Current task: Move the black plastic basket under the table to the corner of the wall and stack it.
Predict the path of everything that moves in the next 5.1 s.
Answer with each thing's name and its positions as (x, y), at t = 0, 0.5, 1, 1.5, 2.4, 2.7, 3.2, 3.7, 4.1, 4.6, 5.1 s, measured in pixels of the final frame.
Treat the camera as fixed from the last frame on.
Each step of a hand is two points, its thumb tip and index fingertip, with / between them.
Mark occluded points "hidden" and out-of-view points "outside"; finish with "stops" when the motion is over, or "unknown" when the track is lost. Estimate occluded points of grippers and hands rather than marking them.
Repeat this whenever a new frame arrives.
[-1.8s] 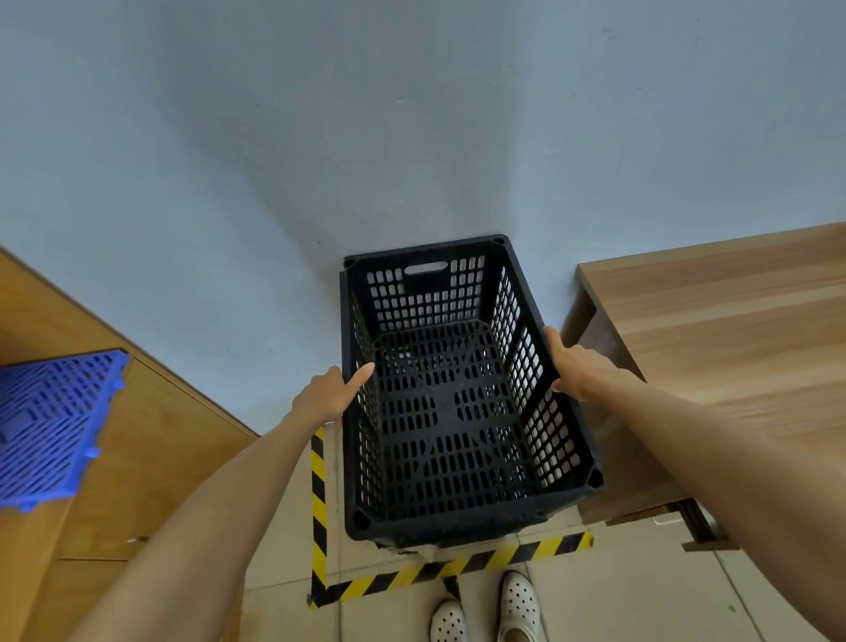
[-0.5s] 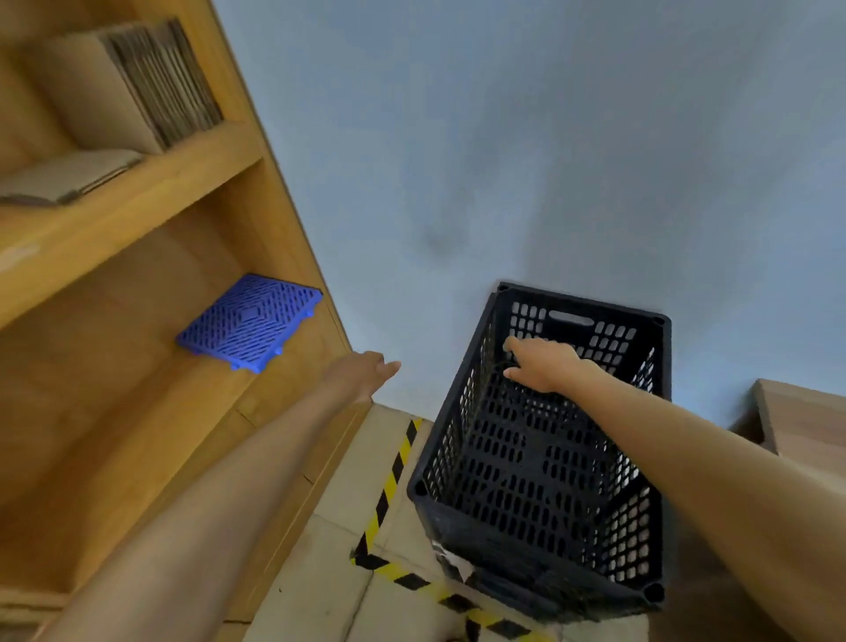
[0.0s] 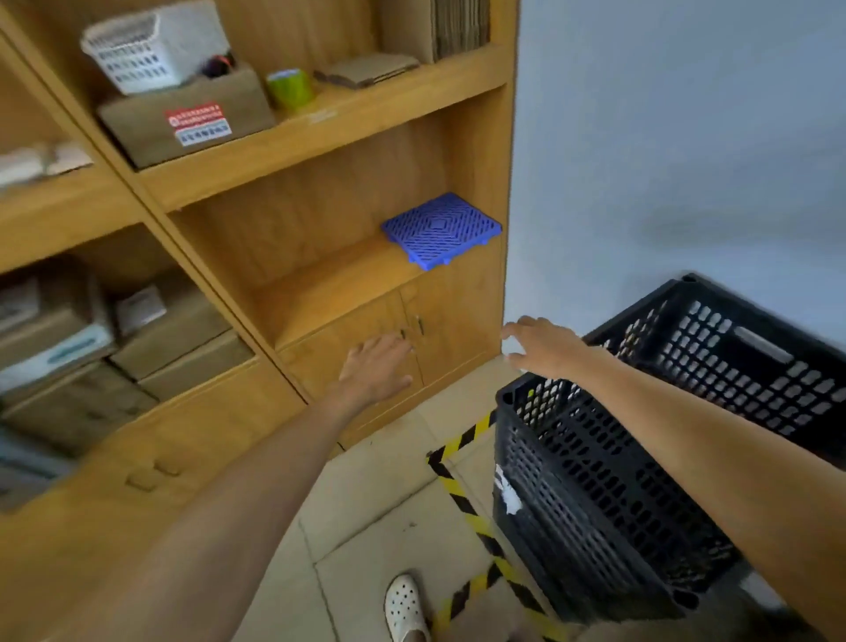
left hand: (413, 379)/(413, 346) (108, 614)/(103, 555) outside unknown
right hand: (508, 354)/(503, 333) (223, 503)/(209, 481) outside outside outside outside outside outside outside outside outside

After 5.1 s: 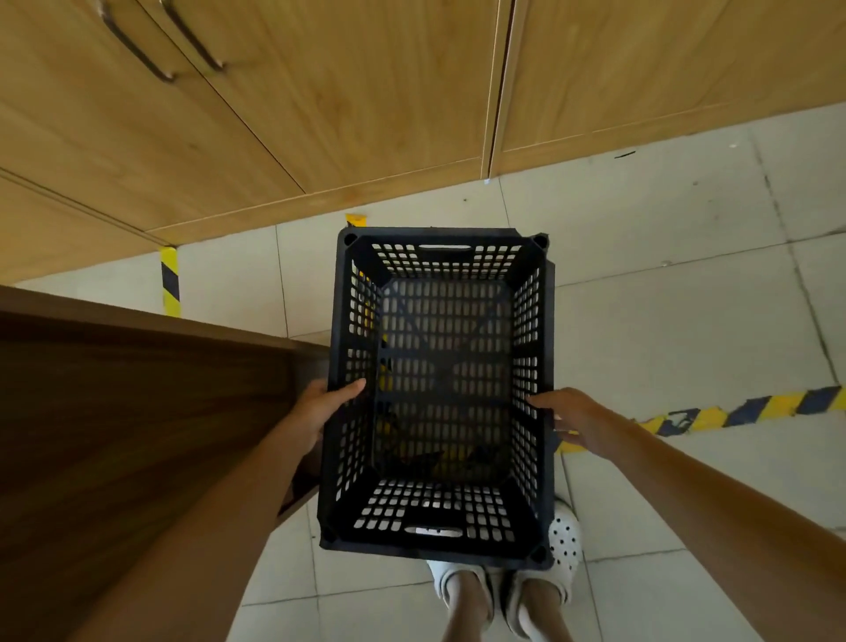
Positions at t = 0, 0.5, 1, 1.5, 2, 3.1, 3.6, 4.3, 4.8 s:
black plastic basket: (440, 394) (489, 407) (715, 366) outside hidden hidden hidden hidden hidden
left hand: (368, 381)/(357, 385) (411, 331)/(381, 350) outside unknown
right hand: (524, 402)/(536, 404) (644, 395)/(653, 411) unknown

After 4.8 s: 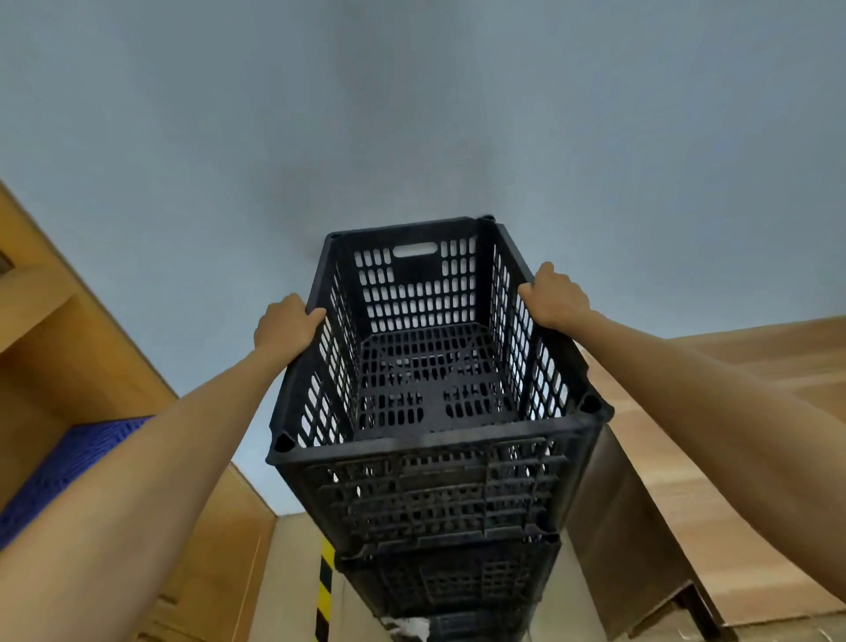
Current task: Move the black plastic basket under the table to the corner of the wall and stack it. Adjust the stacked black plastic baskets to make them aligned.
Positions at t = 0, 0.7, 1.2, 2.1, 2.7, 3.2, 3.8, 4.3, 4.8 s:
black plastic basket: (434, 390) (437, 399) (436, 402) (432, 411) (438, 410) (465, 391) (452, 372) (457, 367) (493, 371)
left hand: (320, 308)/(303, 323) (319, 338)/(297, 325) (317, 347)/(296, 325) (305, 371)/(292, 340) (412, 343)/(393, 325) (584, 303)/(519, 292) (549, 332)/(520, 290) (544, 336)/(521, 290) (552, 334)/(535, 276)
right hand: (529, 285)/(545, 285) (539, 296)/(548, 286) (534, 294)/(549, 288) (549, 346)/(550, 313) (544, 304)/(550, 293) (592, 304)/(576, 275) (534, 305)/(503, 282) (525, 302)/(516, 288) (529, 311)/(503, 275)

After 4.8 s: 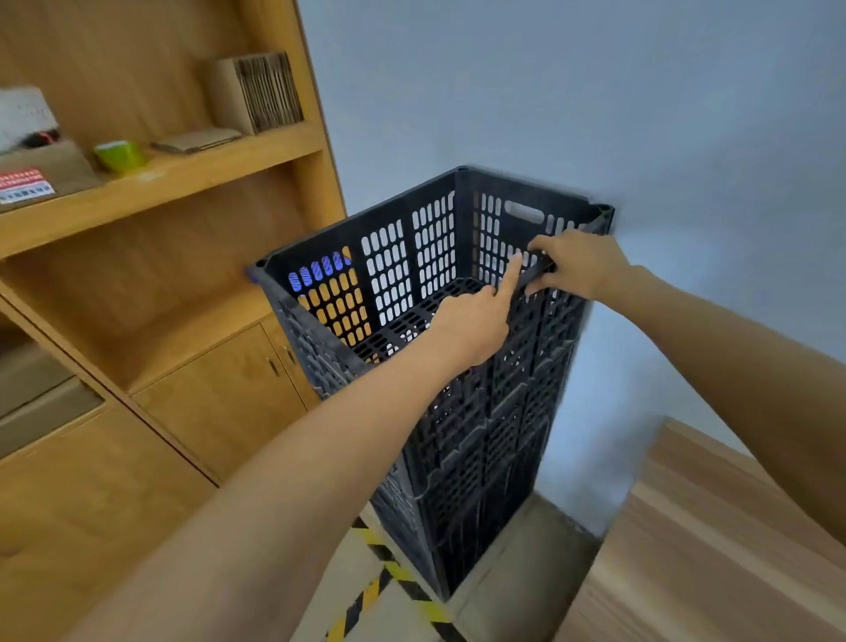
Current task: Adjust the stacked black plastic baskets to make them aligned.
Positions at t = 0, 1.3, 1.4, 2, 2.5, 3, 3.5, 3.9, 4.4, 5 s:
black plastic basket: (434, 311) (437, 310) (436, 311) (441, 310) (444, 311) (440, 310) (422, 304) (387, 297) (369, 305) (325, 318)
black plastic basket: (463, 430) (478, 445) (478, 448) (480, 448) (483, 446) (473, 442) (457, 448) (405, 430) (348, 434) (281, 457)
black plastic basket: (463, 496) (491, 511) (490, 513) (494, 513) (497, 511) (483, 509) (472, 506) (416, 485) (336, 490) (260, 507)
black plastic basket: (465, 543) (500, 555) (499, 558) (504, 553) (506, 553) (490, 550) (481, 538) (423, 516) (330, 521) (247, 539)
left hand: (497, 312)/(512, 247) (470, 305)/(449, 286) (468, 300)/(442, 299) (458, 298)/(428, 315) (462, 298)/(427, 315) (455, 296)/(427, 314) (400, 286)/(385, 311) (331, 272)/(312, 305) (323, 281)/(314, 309) (293, 288)/(259, 318)
right hand: (522, 290)/(532, 247) (483, 297)/(505, 247) (482, 296)/(503, 246) (484, 297)/(506, 252) (482, 294)/(504, 245) (482, 294)/(506, 246) (446, 293)/(481, 263) (395, 296)/(443, 289) (382, 296)/(436, 291) (338, 319)/(391, 335)

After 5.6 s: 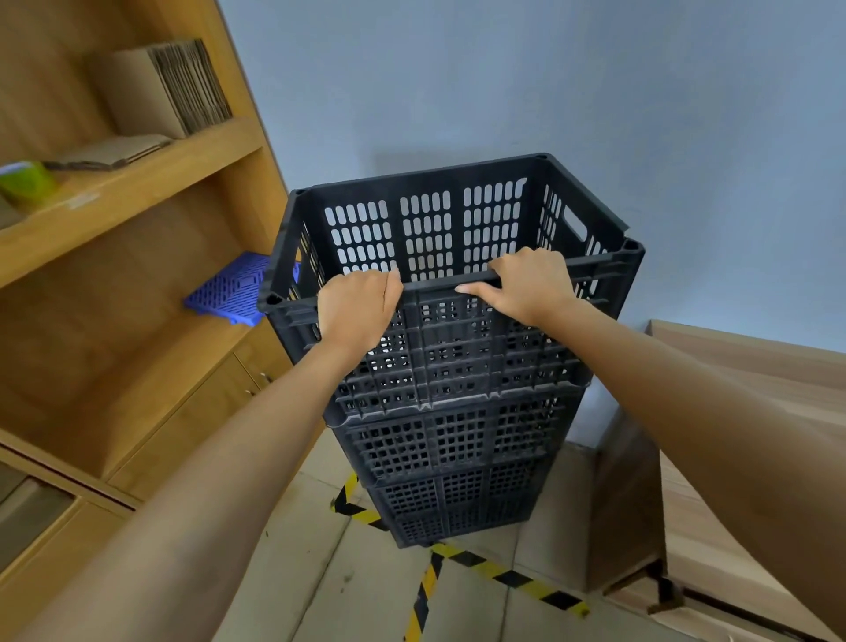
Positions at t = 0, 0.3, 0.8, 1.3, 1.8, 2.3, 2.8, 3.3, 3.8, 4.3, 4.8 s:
black plastic basket: (447, 291) (436, 289) (413, 291) (392, 274) (379, 263) (377, 253) (375, 249) (374, 240) (379, 245) (377, 238) (415, 226)
black plastic basket: (459, 434) (437, 431) (401, 420) (371, 394) (353, 379) (349, 364) (346, 357) (333, 337) (350, 339) (347, 341) (376, 328)
black plastic basket: (460, 488) (431, 484) (385, 469) (358, 437) (336, 412) (335, 393) (331, 384) (315, 363) (332, 364) (335, 369) (364, 357)
black plastic basket: (463, 522) (427, 514) (375, 497) (350, 460) (327, 430) (327, 408) (323, 399) (306, 375) (324, 377) (327, 384) (357, 373)
left hand: (390, 270)/(372, 314) (390, 268)/(371, 313) (391, 264)/(371, 307) (352, 236)/(331, 271) (340, 225)/(322, 258) (333, 217)/(318, 248) (333, 222)/(313, 253) (332, 243)/(331, 242) (343, 236)/(363, 225) (354, 219)/(325, 240) (366, 214)/(350, 212)
right hand: (459, 288)/(510, 288) (456, 285)/(500, 277) (442, 281)/(499, 285) (402, 263)/(452, 272) (390, 260)/(435, 254) (380, 256)/(419, 252) (376, 258)/(414, 259) (384, 251)/(426, 254) (389, 253)/(426, 241) (385, 251)/(422, 254) (416, 239)/(440, 231)

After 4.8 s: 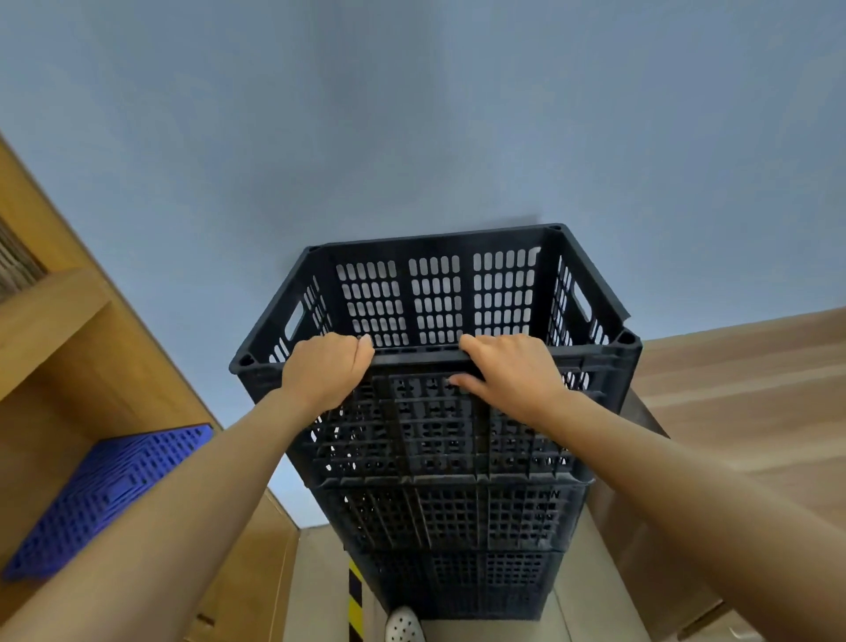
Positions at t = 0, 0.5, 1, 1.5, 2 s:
black plastic basket: (436, 357) (445, 344) (451, 340) (443, 349) (417, 349)
black plastic basket: (447, 516) (454, 493) (466, 482) (457, 488) (424, 487)
black plastic basket: (456, 572) (458, 543) (471, 528) (471, 538) (436, 538)
black plastic basket: (463, 605) (461, 574) (475, 557) hidden hidden
left hand: (351, 358)/(339, 368) (412, 333)/(375, 360) (439, 330)/(400, 350) (438, 347)/(404, 354) (417, 341)/(390, 349)
right hand: (449, 375)/(470, 354) (462, 355)/(483, 340) (483, 342)/(503, 328) (485, 352)/(507, 329) (469, 346)/(492, 334)

